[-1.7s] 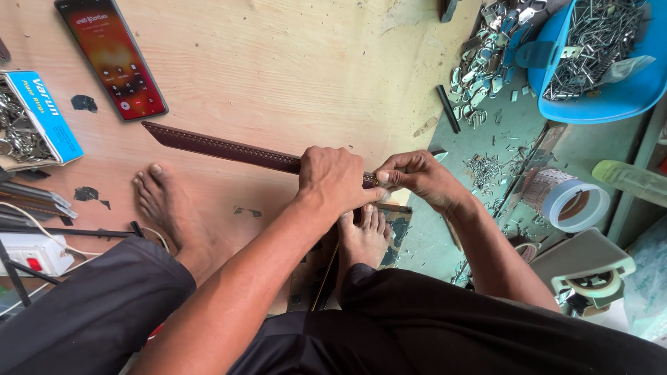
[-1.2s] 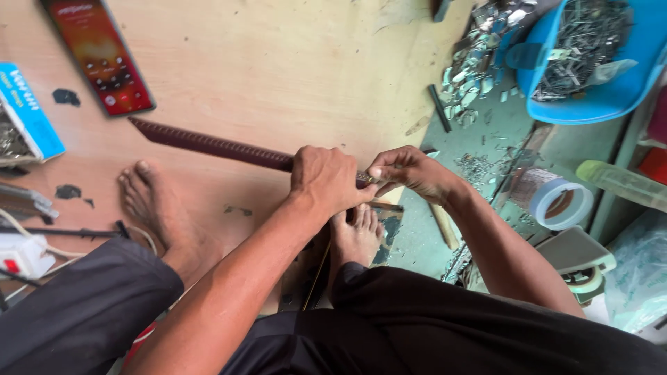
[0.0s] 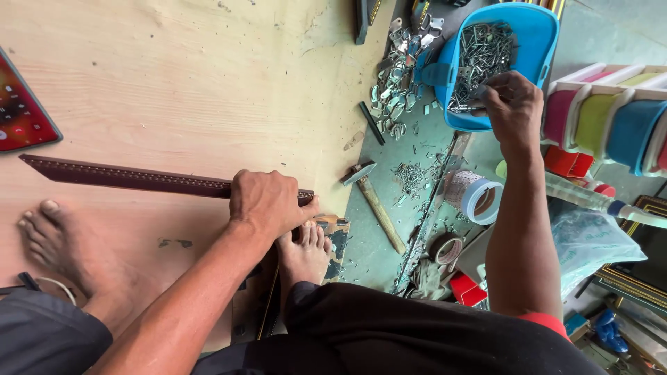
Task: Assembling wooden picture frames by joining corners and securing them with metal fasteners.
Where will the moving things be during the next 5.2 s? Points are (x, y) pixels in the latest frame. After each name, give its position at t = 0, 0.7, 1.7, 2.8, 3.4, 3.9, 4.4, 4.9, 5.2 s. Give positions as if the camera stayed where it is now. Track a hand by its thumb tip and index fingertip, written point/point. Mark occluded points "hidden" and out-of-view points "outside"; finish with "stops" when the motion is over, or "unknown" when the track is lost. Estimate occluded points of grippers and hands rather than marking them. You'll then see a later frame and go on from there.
short brown frame molding: (167, 181) (164, 184) (177, 190) (177, 190) (183, 186) (181, 184) stops
wooden-handled hammer: (375, 206) (375, 206) (375, 206) (375, 206) (375, 206) (375, 206) (398, 128) (457, 82) (412, 134)
left hand: (319, 198)/(274, 209) (317, 201)/(275, 211) (325, 213)/(278, 213) (327, 211)/(282, 212) (331, 216)/(282, 211) (322, 200)/(281, 213) (326, 205)/(283, 210) (325, 206)/(286, 211) (326, 207)/(290, 214)
right hand: (484, 87)/(484, 86) (484, 91)/(496, 85) (315, 175)/(311, 176) (309, 183)/(310, 183) (314, 196)/(295, 151) (358, 196)/(368, 175) (404, 175)/(400, 165) (434, 178)/(425, 163) (428, 200)/(416, 181)

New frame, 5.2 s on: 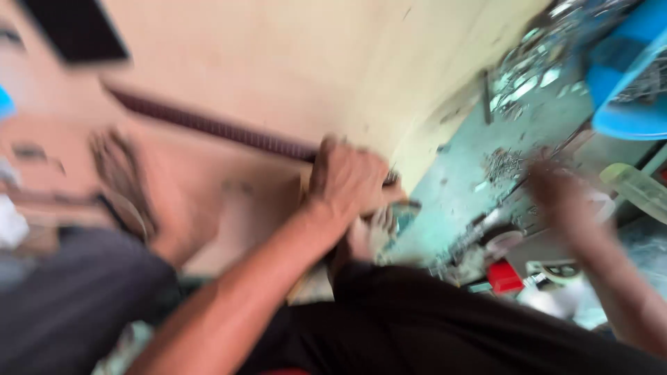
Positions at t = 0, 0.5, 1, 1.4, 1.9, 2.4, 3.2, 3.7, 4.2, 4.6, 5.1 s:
short brown frame molding: (248, 138) (255, 152) (250, 149) (228, 120) (141, 79) hidden hidden hidden hidden hidden hidden
long brown frame molding: (316, 273) (320, 273) (324, 274) (311, 263) (335, 211) outside hidden hidden hidden hidden hidden
wooden-handled hammer: (532, 126) (434, 178) (439, 165) (438, 149) (439, 186) stops
left hand: (401, 194)/(360, 193) (400, 195)/(356, 195) (392, 185)/(352, 191) (374, 161)/(359, 157) (368, 90)/(356, 92) unknown
right hand: (513, 205)/(504, 181) (495, 203)/(496, 170) (464, 188)/(464, 176) (444, 188)/(453, 170) (427, 211)/(444, 181) (445, 164)/(437, 146) outside outside outside outside outside

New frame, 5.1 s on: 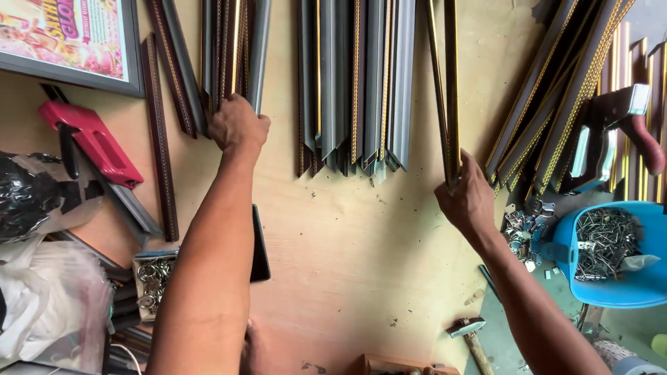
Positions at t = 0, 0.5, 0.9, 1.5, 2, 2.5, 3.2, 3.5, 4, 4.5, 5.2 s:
long brown frame molding: (438, 89) (535, 144) (451, 196) (414, 332) outside outside outside outside outside outside outside
long brown frame molding: (451, 83) (465, 99) stops
short brown frame molding: (258, 57) (286, 114) (356, 154) (407, 295) (398, 279) (427, 249) (496, 328) (395, 303) (335, 315) (342, 325) (324, 320)
left hand: (264, 119)/(238, 107) (326, 208)/(319, 185) (360, 181)/(355, 162) (428, 324)/(411, 305) (401, 291)/(404, 258) (473, 282)/(461, 248) (535, 347)/(549, 321) (470, 315)/(448, 305) (412, 346)/(416, 339) (428, 357)/(427, 348) (412, 337)/(412, 329)
right hand: (445, 183)/(461, 148) (604, 240)/(627, 230) (448, 331)/(458, 314) (456, 302)/(448, 292) (463, 318)/(457, 312) (461, 318)/(451, 321) outside/(432, 362) (430, 368)/(425, 361) outside/(423, 367) (422, 374)/(419, 359) (424, 372)/(426, 355)

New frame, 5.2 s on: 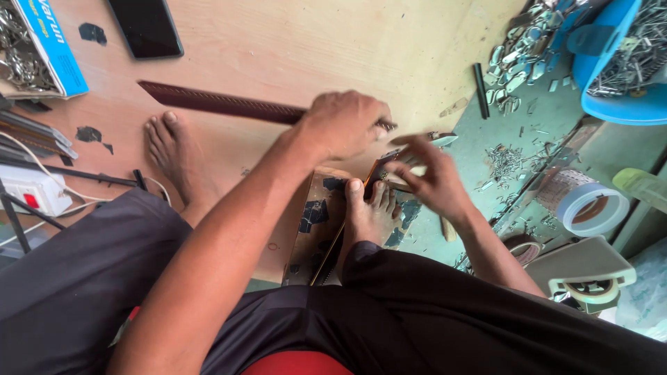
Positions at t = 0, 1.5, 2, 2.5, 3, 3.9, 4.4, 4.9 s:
long brown frame molding: (342, 227) (344, 236) (339, 245) (333, 254) (339, 249) (362, 248) (360, 252) (355, 250)
short brown frame molding: (266, 110) (280, 121) (283, 118) (282, 117) (283, 115) (275, 123) (275, 124) (275, 119)
left hand: (376, 137)/(378, 130) (382, 166)/(376, 157) (389, 194)/(348, 160) (401, 165)/(360, 155) (404, 162)/(358, 158) (411, 161)/(362, 164) stops
right hand: (384, 174)/(388, 159) (402, 153)/(396, 158) (403, 150)/(397, 156) (406, 148)/(397, 154) (406, 143)/(400, 151) (619, 73)/(626, 54) outside outside

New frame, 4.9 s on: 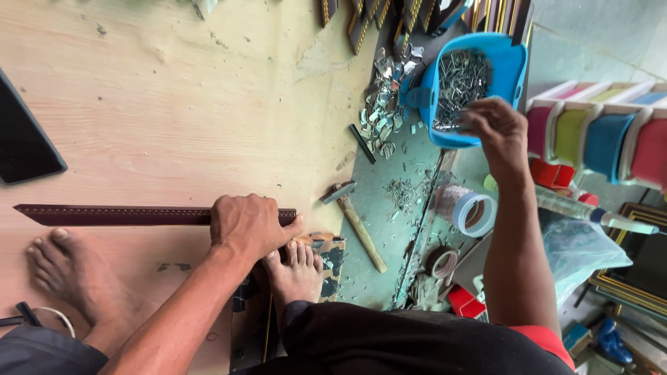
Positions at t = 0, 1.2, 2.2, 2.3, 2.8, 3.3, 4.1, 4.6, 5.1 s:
wooden-handled hammer: (356, 224) (356, 224) (356, 224) (356, 224) (356, 224) (356, 224) (356, 224) (350, 202) (365, 114)
long brown frame molding: (271, 318) (266, 320) (267, 324) (264, 324) (260, 322) (262, 319) (263, 321) (261, 323) (253, 319)
short brown frame molding: (156, 216) (152, 217) (161, 221) (163, 221) (160, 228) stops
thin metal nail: hidden hidden (463, 86) (422, 114) (287, 205) stops
left hand: (302, 218)/(260, 228) (302, 221)/(258, 233) (303, 223)/(266, 229) (306, 228)/(260, 236) (309, 234)/(266, 234) (313, 240)/(263, 238) (310, 234)/(265, 237) (303, 225)/(267, 234) (305, 230)/(267, 241)
right hand: (475, 109)/(475, 102) (483, 84)/(487, 84) (466, 90)/(470, 92) (398, 116)/(394, 97) (289, 200)/(287, 203) (286, 206)/(288, 207) (298, 214)/(285, 179) (355, 225)/(361, 212) (382, 165)/(374, 161)

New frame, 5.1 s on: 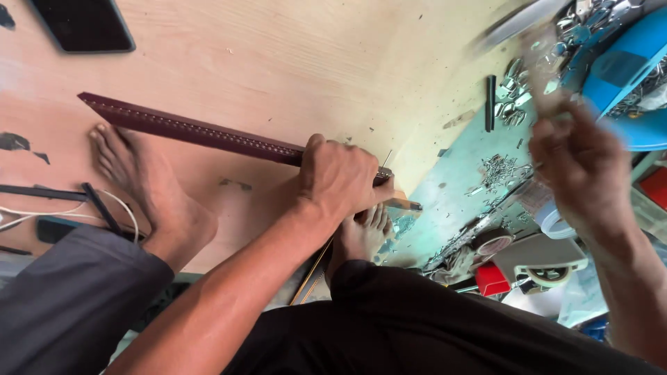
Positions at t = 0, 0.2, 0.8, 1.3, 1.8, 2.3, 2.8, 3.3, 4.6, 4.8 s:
wooden-handled hammer: (544, 71) (608, 56) (428, 169) (428, 165) (448, 149) (433, 196) stops
long brown frame molding: (316, 269) (310, 267) (315, 277) (319, 281) (318, 277) (327, 277) (323, 57) outside hidden hidden
short brown frame molding: (236, 142) (235, 138) (242, 156) (239, 165) (239, 152) (230, 161) hidden hidden hidden hidden
left hand: (391, 191)/(346, 191) (391, 193)/(345, 195) (390, 192)/(347, 193) (388, 189)/(346, 191) (382, 180)/(348, 183) (365, 182)/(348, 183) outside (367, 144)/(363, 66) outside outside
right hand: (529, 146)/(514, 137) (562, 145)/(552, 153) (512, 181)/(496, 165) (469, 189)/(463, 163) (460, 180)/(461, 166) (429, 199)/(438, 177) (328, 261)/(338, 199) outside outside outside

